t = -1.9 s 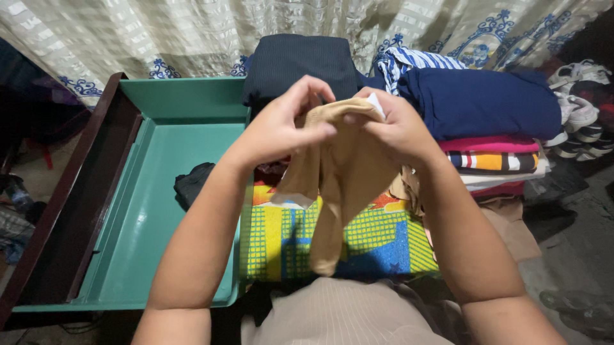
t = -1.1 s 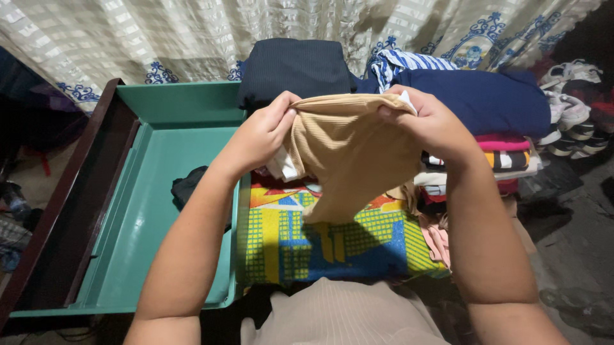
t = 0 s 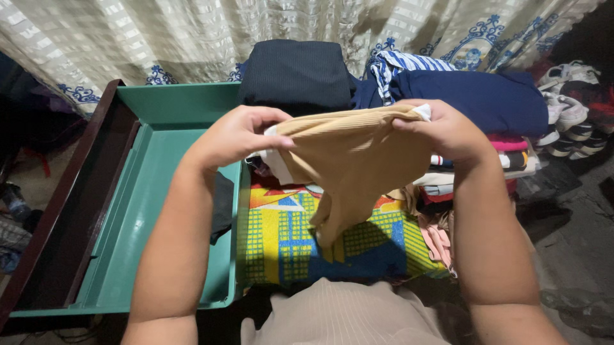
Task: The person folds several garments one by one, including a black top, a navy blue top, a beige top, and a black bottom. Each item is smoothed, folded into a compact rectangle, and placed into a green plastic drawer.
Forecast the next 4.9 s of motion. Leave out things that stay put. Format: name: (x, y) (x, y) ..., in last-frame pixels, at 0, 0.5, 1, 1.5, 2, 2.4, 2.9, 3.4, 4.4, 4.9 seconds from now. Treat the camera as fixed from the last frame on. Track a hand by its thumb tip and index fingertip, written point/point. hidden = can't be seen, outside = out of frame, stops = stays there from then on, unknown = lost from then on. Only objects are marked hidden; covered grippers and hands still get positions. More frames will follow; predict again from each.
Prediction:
beige ribbed top: (350, 163) (353, 168) (345, 187) (367, 172) (350, 181) (348, 161) (358, 163) (342, 163) (339, 171) (338, 182)
left hand: (292, 146)/(299, 132) (293, 108)/(292, 97) (341, 117)/(351, 102) (345, 150)/(358, 132) (324, 126)/(346, 127) (308, 116)/(339, 122) (335, 161)/(335, 136) (326, 143)/(316, 109) (318, 151)/(311, 128) (335, 150)/(327, 116)
right hand: (398, 124)/(389, 121) (384, 128)/(373, 130) (360, 128)/(349, 126) (356, 140)/(350, 129) (397, 101)/(404, 85) (387, 165)/(362, 132) (383, 129)/(383, 96) (376, 141)/(374, 112) (371, 161)/(375, 142) (343, 166)/(343, 144)

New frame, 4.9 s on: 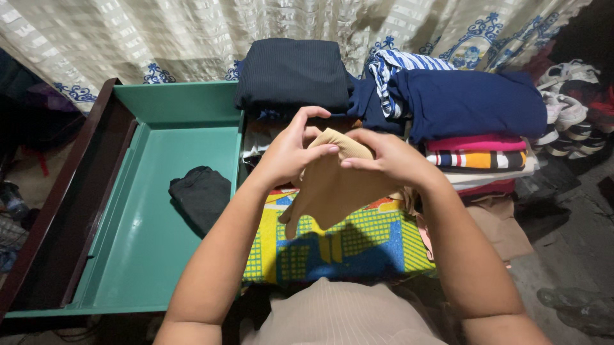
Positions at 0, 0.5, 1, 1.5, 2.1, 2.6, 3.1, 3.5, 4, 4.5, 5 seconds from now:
beige ribbed top: (338, 182) (365, 169) (363, 173) (320, 132) (340, 147) (308, 120) (315, 119) (336, 110) (312, 72) (287, 46) (278, 51)
left hand: (336, 150)/(328, 115) (310, 136)/(318, 147) (325, 157)/(331, 155) (307, 142)/(343, 143) (305, 132)/(340, 124) (281, 131)/(310, 112) (282, 135)/(307, 112) (309, 133)/(307, 111) (287, 97)/(277, 73) (269, 72)/(247, 53) (291, 80)/(282, 54)
right hand: (344, 166)/(343, 144) (367, 127)/(374, 125) (363, 121)/(376, 122) (315, 139)/(330, 131) (357, 112)/(361, 106) (327, 146)/(326, 118) (364, 134)/(352, 129) (375, 122)/(380, 107) (366, 87)/(369, 62) (332, 64)/(329, 57) (298, 75)/(295, 52)

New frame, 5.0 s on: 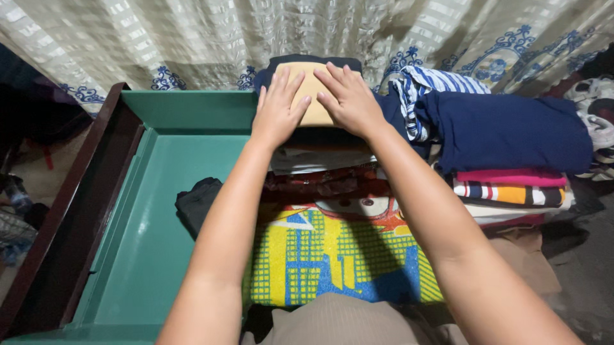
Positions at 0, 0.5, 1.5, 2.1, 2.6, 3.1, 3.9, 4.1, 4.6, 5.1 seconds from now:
beige ribbed top: (312, 94) (319, 105) stops
dark gray ribbed strappy top: (197, 203) (197, 203) (221, 220) (205, 148) (310, 229) (346, 205) (354, 165) (357, 168) (352, 186) (344, 197)
left hand: (311, 100)/(303, 72) (312, 102)/(305, 74) (200, 199)/(199, 196) (191, 125)/(185, 118) (316, 152)/(309, 137) (333, 138)/(321, 135) (201, 91)/(199, 80) (187, 95)/(182, 73) (221, 109)/(216, 94) (224, 137)/(210, 126)
right hand: (319, 96)/(317, 70) (320, 100)/(318, 73) (311, 153)/(307, 144) (311, 154)/(307, 148) (343, 118)/(319, 125) (357, 143)/(346, 146) (506, 90)/(502, 89) (514, 91)/(504, 82) (501, 91)/(492, 95) (430, 150)/(440, 138)

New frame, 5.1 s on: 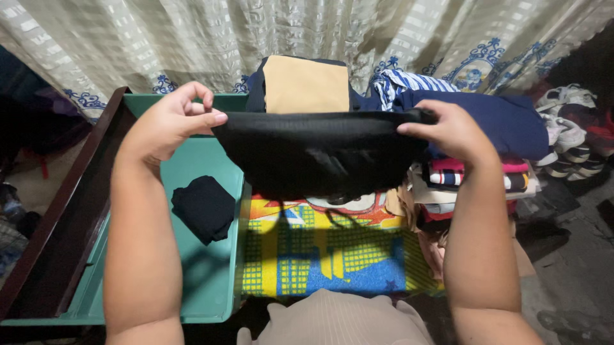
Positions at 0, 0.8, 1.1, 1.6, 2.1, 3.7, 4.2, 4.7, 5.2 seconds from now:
dark gray ribbed strappy top: (321, 151) (377, 156) (386, 167) (406, 183) (391, 161) (345, 125) (375, 88) (281, 30) (287, 65)
left hand: (221, 118)/(209, 109) (306, 93)/(293, 72) (362, 115)/(336, 74) (348, 119)/(346, 60) (326, 115)/(313, 92) (304, 142)/(330, 125) (317, 155)/(323, 149) (287, 148)/(304, 142) (259, 139)/(276, 135)
right hand: (402, 131)/(411, 122) (371, 101)/(378, 82) (376, 87)/(349, 91) (355, 136)/(354, 113) (362, 115)/(362, 116) (369, 132)/(355, 131) (394, 79)/(392, 70) (345, 3)/(334, 3) (328, 58)/(349, 28)

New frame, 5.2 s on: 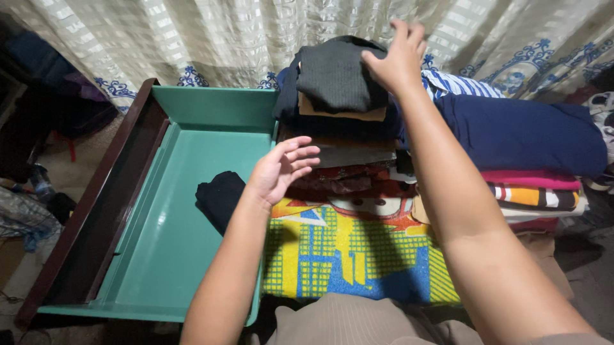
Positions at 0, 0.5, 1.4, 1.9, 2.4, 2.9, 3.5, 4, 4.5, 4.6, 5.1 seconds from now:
dark gray ribbed strappy top: (341, 75) (373, 92) stops
black sleeved top: (220, 199) (220, 199) (234, 203) (224, 184) (345, 169) (385, 189) (449, 231) (484, 242) (467, 216) (460, 195) (439, 197)
left hand: (291, 142)/(308, 139) (242, 132)/(249, 126) (229, 197)/(197, 184) (218, 156)/(201, 149) (305, 148)/(282, 105) (336, 141)/(332, 132) (375, 149)/(365, 142) (397, 145)/(397, 145) (331, 128)/(338, 123) (304, 122)/(311, 112) (235, 105)/(243, 99)
right hand: (368, 56)/(396, 23) (326, 97)/(330, 67) (336, 76)/(343, 50) (336, 78)/(344, 56) (350, 97)/(331, 91) (378, 162)/(383, 148) (436, 128)/(447, 124) (412, 143)/(426, 137) (494, 120)/(505, 114) (518, 107)/(532, 104) (582, 90)/(594, 90)

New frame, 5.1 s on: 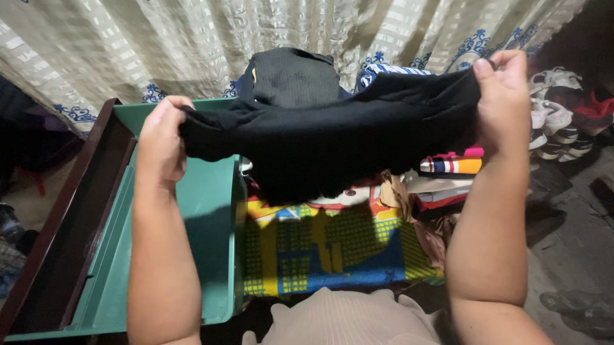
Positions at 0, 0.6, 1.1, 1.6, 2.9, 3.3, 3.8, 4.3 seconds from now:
black sleeved top: (326, 142) (311, 153) (317, 155) (319, 141) (335, 192) (313, 177) (340, 163) (324, 179)
left hand: (184, 110)/(191, 104) (212, 121)/(206, 109) (234, 122)/(225, 103) (216, 110)/(211, 101) (316, 157)/(323, 101) (295, 146)/(313, 95) (285, 144)/(296, 116) (317, 145)/(323, 143)
right hand: (480, 62)/(489, 61) (427, 107)/(428, 96) (410, 96)/(411, 84) (413, 84)/(411, 80) (315, 125)/(331, 98) (360, 171)/(351, 144) (375, 115)/(365, 106) (367, 115)/(367, 88)

